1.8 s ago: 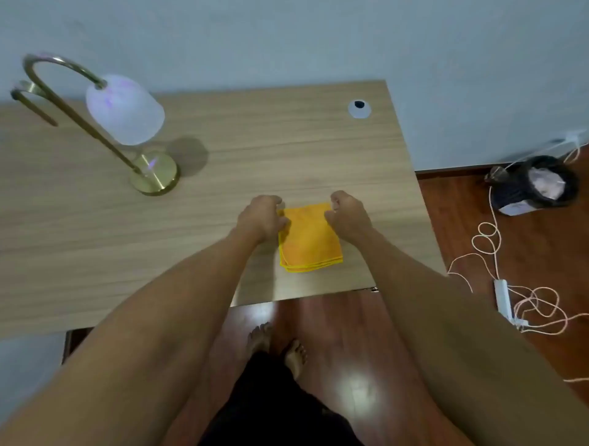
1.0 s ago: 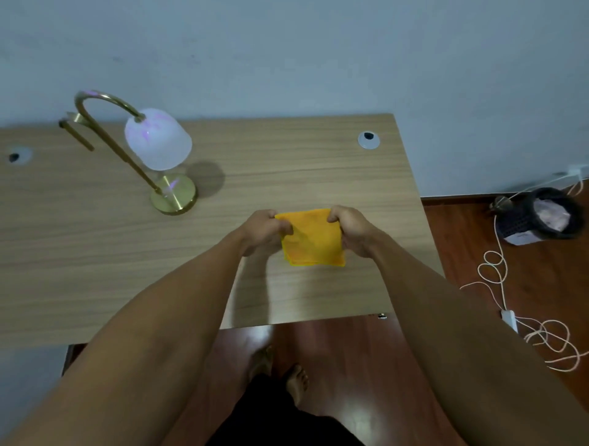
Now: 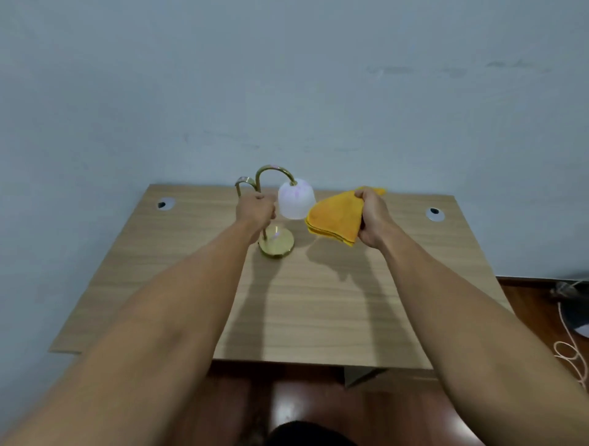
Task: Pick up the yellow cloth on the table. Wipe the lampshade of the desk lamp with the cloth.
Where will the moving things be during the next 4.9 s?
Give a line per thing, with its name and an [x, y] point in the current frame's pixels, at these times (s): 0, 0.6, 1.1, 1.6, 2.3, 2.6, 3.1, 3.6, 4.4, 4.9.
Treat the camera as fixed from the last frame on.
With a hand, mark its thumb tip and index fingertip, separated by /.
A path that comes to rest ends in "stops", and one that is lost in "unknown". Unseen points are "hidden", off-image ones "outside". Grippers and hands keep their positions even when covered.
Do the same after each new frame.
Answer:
yellow cloth: [339, 216] [300, 183] [306, 188] [305, 187] [303, 185] [291, 200] [289, 204] [289, 206] [300, 186] [317, 213]
left hand: [273, 199]/[275, 204] [263, 189]/[262, 200] stops
right hand: [354, 195]/[344, 199] [304, 161]/[290, 171] [312, 175]/[296, 174] [310, 177]/[295, 174] [299, 184]/[302, 173] [278, 212]/[292, 191] [267, 224]/[275, 196] [273, 231]/[276, 201] [301, 173]/[289, 185] [342, 192]/[325, 197]

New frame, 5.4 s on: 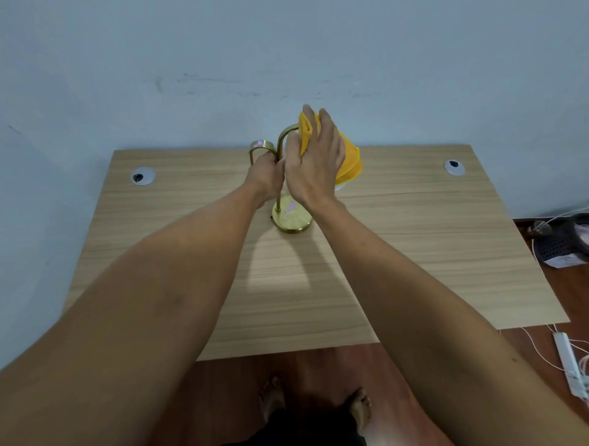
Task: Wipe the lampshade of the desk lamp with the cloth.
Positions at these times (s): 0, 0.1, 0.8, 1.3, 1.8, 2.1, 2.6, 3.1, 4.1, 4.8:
yellow cloth: [333, 151] [324, 150] [318, 158] [314, 163] [310, 148] [303, 154] [314, 153] [320, 158] [336, 145] [300, 132]
right hand: [294, 136]/[312, 109] [285, 159]/[307, 107] [313, 127]/[303, 134] [300, 129]/[287, 114] [311, 121]/[316, 118] [298, 135]/[295, 126] [319, 131]/[313, 120] [324, 136]/[329, 137] [350, 120]/[342, 127] [324, 143]/[299, 121]

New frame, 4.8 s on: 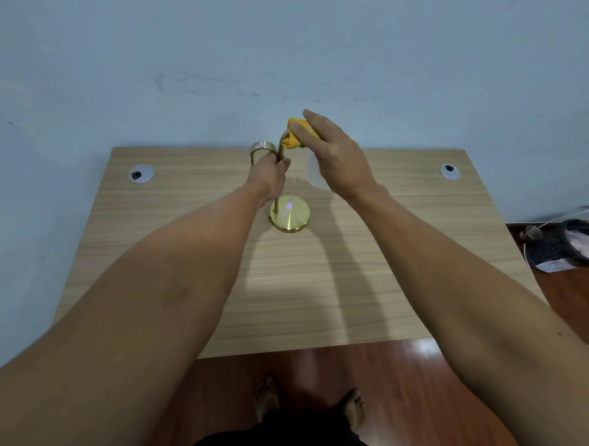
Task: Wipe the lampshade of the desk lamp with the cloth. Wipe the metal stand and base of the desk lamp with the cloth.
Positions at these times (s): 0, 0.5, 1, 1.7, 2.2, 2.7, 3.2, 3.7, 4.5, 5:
yellow cloth: [300, 133] [285, 139] [312, 137] [311, 123] [361, 111] [323, 123] [283, 137] [271, 149] [265, 149] [302, 140]
left hand: [286, 158]/[283, 164] [286, 157]/[282, 163] [285, 157]/[283, 165] [286, 157]/[283, 165] [257, 174]/[251, 191] [256, 160]/[262, 160] [261, 174]/[266, 172] [258, 184]/[262, 179] [260, 183]/[265, 176] [263, 182]/[264, 178]
right hand: [324, 144]/[299, 122] [300, 133]/[286, 126] [322, 134]/[319, 123] [317, 110]/[311, 118] [382, 107]/[370, 102] [336, 142]/[324, 121] [279, 156]/[268, 142] [274, 178]/[260, 164] [285, 174]/[264, 165] [322, 148]/[303, 131]

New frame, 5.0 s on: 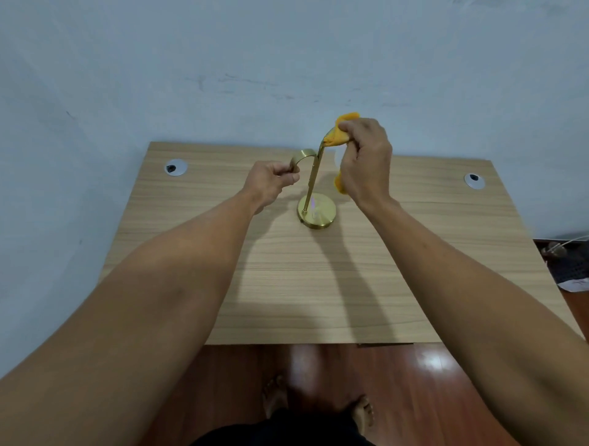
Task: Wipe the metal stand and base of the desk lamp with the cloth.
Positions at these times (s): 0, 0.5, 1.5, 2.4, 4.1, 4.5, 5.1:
yellow cloth: [341, 140] [330, 185] [346, 236] [320, 192] [315, 198] [318, 199] [321, 206]
left hand: [296, 178]/[297, 175] [297, 178]/[299, 175] [294, 172]/[297, 167] [316, 175]/[313, 176] [315, 177]/[314, 177] stops
right hand: [360, 148]/[342, 131] [344, 172]/[329, 168] [362, 224]/[350, 212] [322, 199]/[311, 198] [321, 206]/[313, 200] [319, 204]/[315, 208] [328, 216]/[318, 212]

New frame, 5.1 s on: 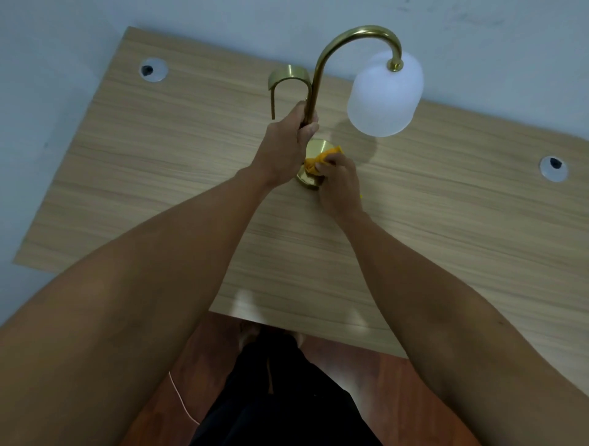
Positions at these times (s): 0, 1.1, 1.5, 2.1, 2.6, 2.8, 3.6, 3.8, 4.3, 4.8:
yellow cloth: [322, 162] [310, 173] [319, 173] [332, 144] [327, 149] [335, 167] [315, 176] [319, 175] [355, 167] [323, 175]
right hand: [328, 177]/[317, 168] [316, 182]/[305, 181] [335, 183]/[319, 178] [315, 154]/[307, 156] [328, 153]/[331, 153] [337, 163]/[329, 159] [310, 197]/[319, 175] [322, 192]/[321, 172] [367, 171]/[367, 161] [315, 190]/[322, 179]

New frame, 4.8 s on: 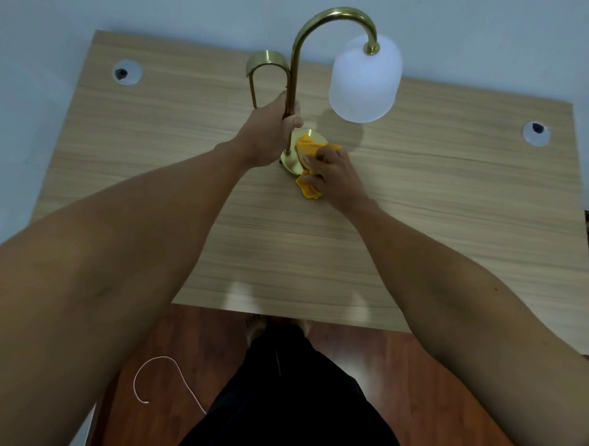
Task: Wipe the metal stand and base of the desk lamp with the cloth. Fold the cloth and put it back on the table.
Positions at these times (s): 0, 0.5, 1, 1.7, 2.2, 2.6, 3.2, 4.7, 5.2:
yellow cloth: [310, 163] [309, 163] [326, 150] [332, 140] [308, 156] [335, 147] [293, 173] [305, 210] [375, 231]
left hand: [297, 116]/[296, 117] [297, 117]/[298, 117] [297, 117]/[298, 117] [300, 118]/[298, 118] [299, 117]/[296, 118] [299, 117]/[297, 119] [298, 115]/[296, 118] [282, 169]/[288, 165] [367, 223]/[389, 188]
right hand: [304, 179]/[310, 166] [307, 184]/[311, 165] [332, 147]/[335, 142] [341, 135]/[346, 122] [304, 171]/[301, 157] [352, 145]/[346, 141] [292, 181]/[286, 175] [340, 198]/[324, 210] [394, 236]/[388, 239]

